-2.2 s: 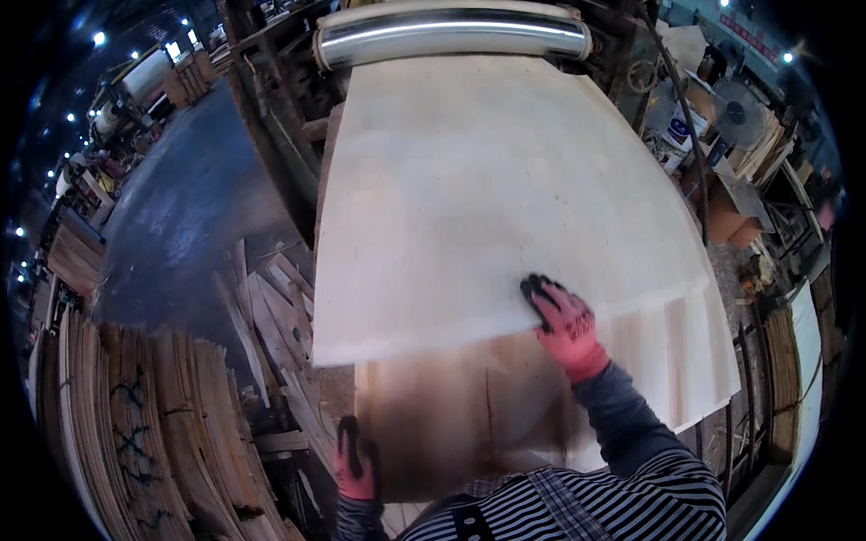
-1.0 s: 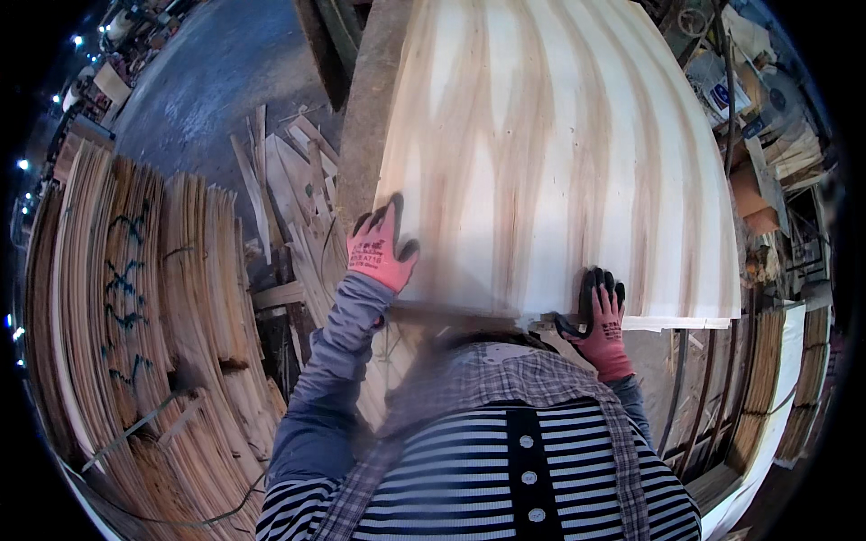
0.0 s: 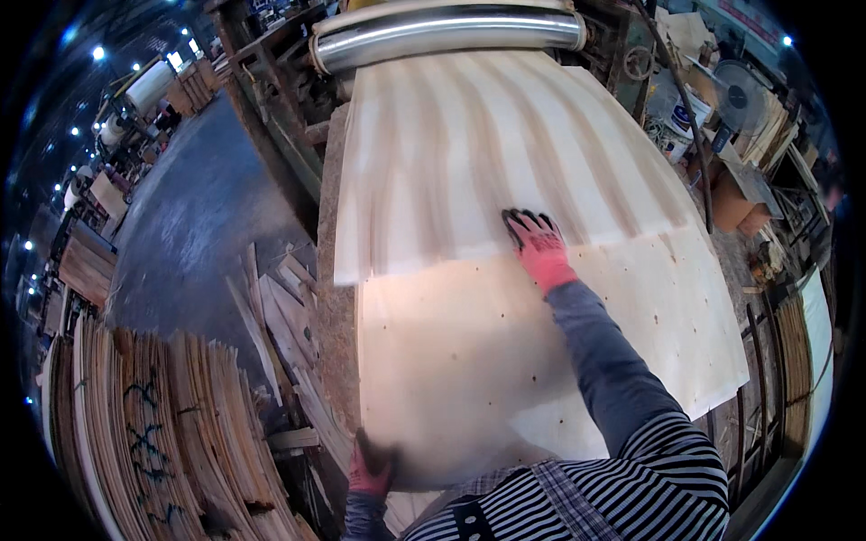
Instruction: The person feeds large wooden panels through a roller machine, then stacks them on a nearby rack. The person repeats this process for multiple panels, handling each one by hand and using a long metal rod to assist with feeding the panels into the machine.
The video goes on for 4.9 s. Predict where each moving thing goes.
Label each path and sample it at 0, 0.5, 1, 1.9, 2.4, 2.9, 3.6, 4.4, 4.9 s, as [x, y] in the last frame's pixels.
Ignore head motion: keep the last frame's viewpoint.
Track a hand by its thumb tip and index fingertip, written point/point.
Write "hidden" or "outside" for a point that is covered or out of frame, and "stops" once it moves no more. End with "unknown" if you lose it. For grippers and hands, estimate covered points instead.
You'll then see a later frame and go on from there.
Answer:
brown-striped veneer sheet: [494, 149] [461, 97] [461, 97] hidden hidden hidden hidden hidden hidden
pale veneer sheet with tan streaks: [507, 352] [530, 289] [508, 319] [585, 256] [518, 125] [447, 150] hidden hidden hidden
pale veneer sheet with small knots: hidden hidden hidden [502, 460] [502, 460] [491, 328] [506, 263] [475, 104] hidden
pale veneer sheet: hidden hidden hidden hidden hidden hidden [508, 452] [502, 318] [386, 472]
left hand: [391, 459]/[358, 432] [379, 462]/[356, 428] [366, 462]/[356, 438] [350, 431]/[334, 412] [398, 456]/[355, 427] [389, 458]/[364, 420] [367, 451]/[342, 431] [371, 464]/[350, 428] [282, 482]/[277, 455]
right hand: [516, 250]/[514, 219] [547, 449]/[554, 404] [569, 469]/[590, 427] [569, 417]/[565, 381] [532, 237]/[530, 207] [573, 460]/[581, 416] [571, 403]/[560, 373] [546, 440]/[551, 394] [606, 493]/[622, 460]

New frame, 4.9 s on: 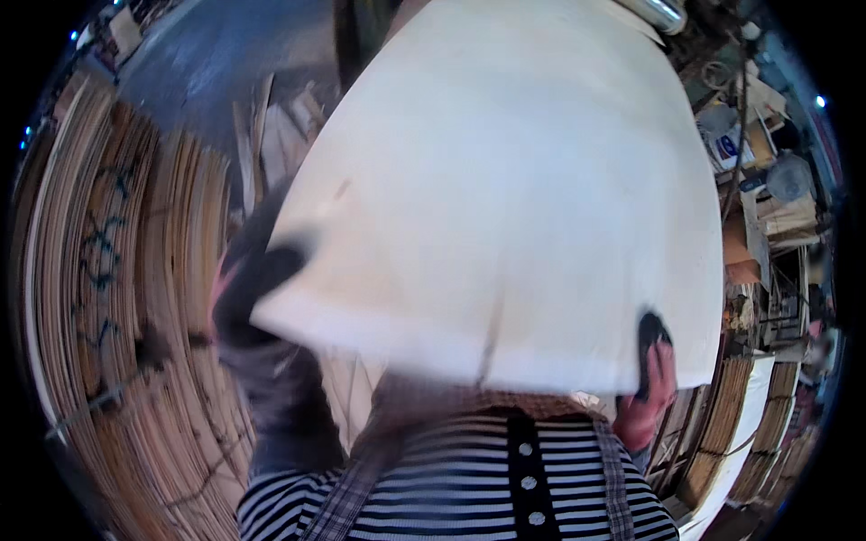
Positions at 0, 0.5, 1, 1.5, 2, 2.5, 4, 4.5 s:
pale veneer sheet: [521, 189] [593, 55] [601, 9] hidden hidden hidden hidden hidden
pale veneer sheet: hidden [546, 264] [546, 264] [553, 167] [571, 111] [587, 41] hidden hidden
tan veneer sheet with knots: hidden hidden hidden [422, 315] [422, 315] [422, 315] [621, 73] [589, 11]
left hand: [298, 231]/[307, 192] [348, 261]/[325, 237] [358, 264]/[338, 253] [358, 196]/[367, 155] [405, 321]/[368, 264] [413, 337]/[384, 264] [396, 308]/[365, 267] [367, 276]/[347, 257]
right hand: [620, 376]/[642, 343] [594, 214]/[600, 177] [560, 206]/[580, 165] [591, 346]/[614, 313] [609, 287]/[621, 245] [576, 118]/[585, 95] [576, 232]/[583, 202] [550, 154]/[566, 123]

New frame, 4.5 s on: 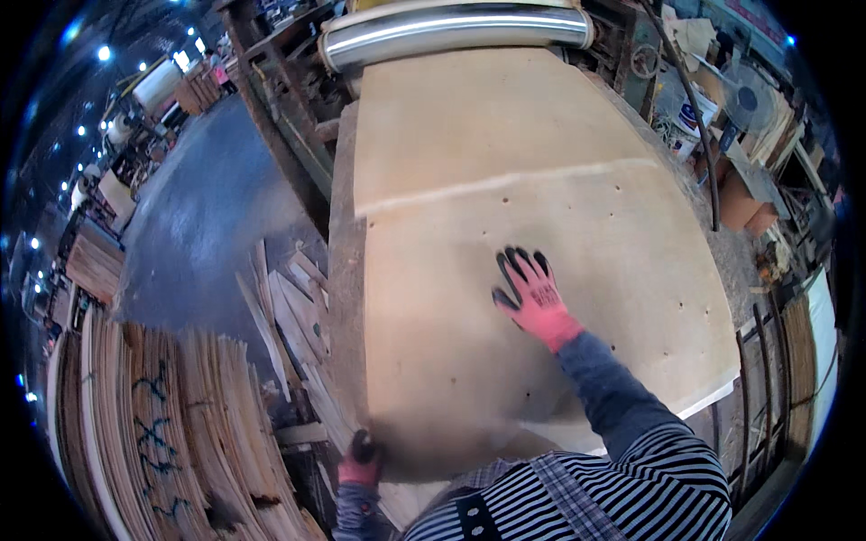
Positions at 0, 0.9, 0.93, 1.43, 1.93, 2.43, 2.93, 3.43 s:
tan veneer sheet with knots: [528, 304] [502, 292] [502, 279] [526, 126] [458, 122] hidden hidden hidden
tan veneer sheet with knots: hidden hidden hidden [535, 338] [523, 295] [512, 292] [506, 306] [502, 335]
left hand: [382, 447]/[364, 432] [358, 444]/[350, 426] [371, 447]/[357, 427] [370, 444]/[365, 435] [378, 445]/[379, 422] [399, 464]/[380, 437] [392, 461]/[383, 432] [340, 462]/[348, 459]
right hand: [506, 295]/[510, 257] [570, 455]/[565, 419] [567, 441]/[562, 406] [510, 248]/[513, 213] [558, 469]/[569, 424] [583, 449]/[594, 410] [572, 459]/[586, 409] [598, 442]/[612, 414]

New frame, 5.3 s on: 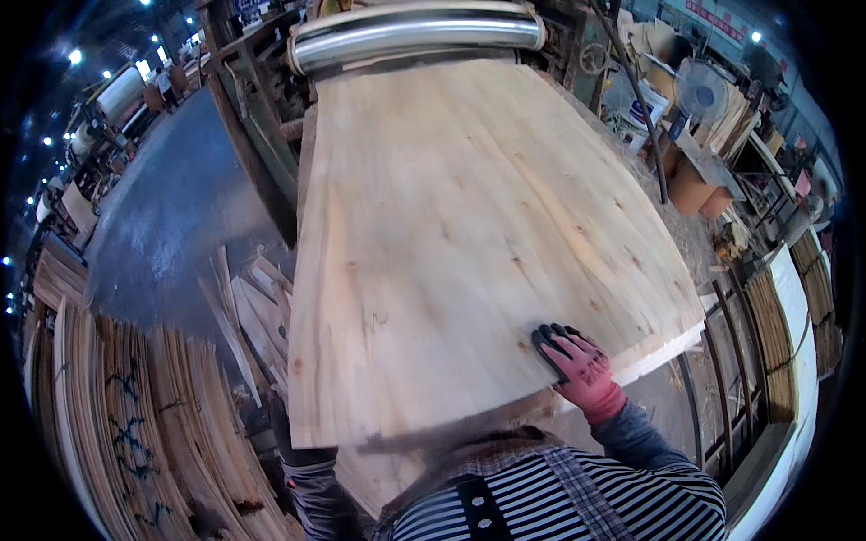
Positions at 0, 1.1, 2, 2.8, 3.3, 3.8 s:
knotty grained veneer sheet: [467, 237] [442, 145] hidden hidden hidden hidden
knotty grained veneer sheet: hidden [468, 285] [436, 249] [444, 82] [444, 82] hidden
white veneer sheet with dark streaks: hidden hidden [510, 409] [510, 409] [480, 263] [462, 253]
left hand: [291, 408]/[303, 384] [372, 409]/[353, 367] [305, 408]/[291, 389] [362, 413]/[347, 402] [334, 423]/[334, 401] [304, 413]/[300, 388]
right hand: [554, 385]/[544, 346] [544, 428]/[554, 379] [555, 372]/[546, 341] [501, 351]/[499, 305] [552, 435]/[565, 392] [570, 411]/[568, 381]

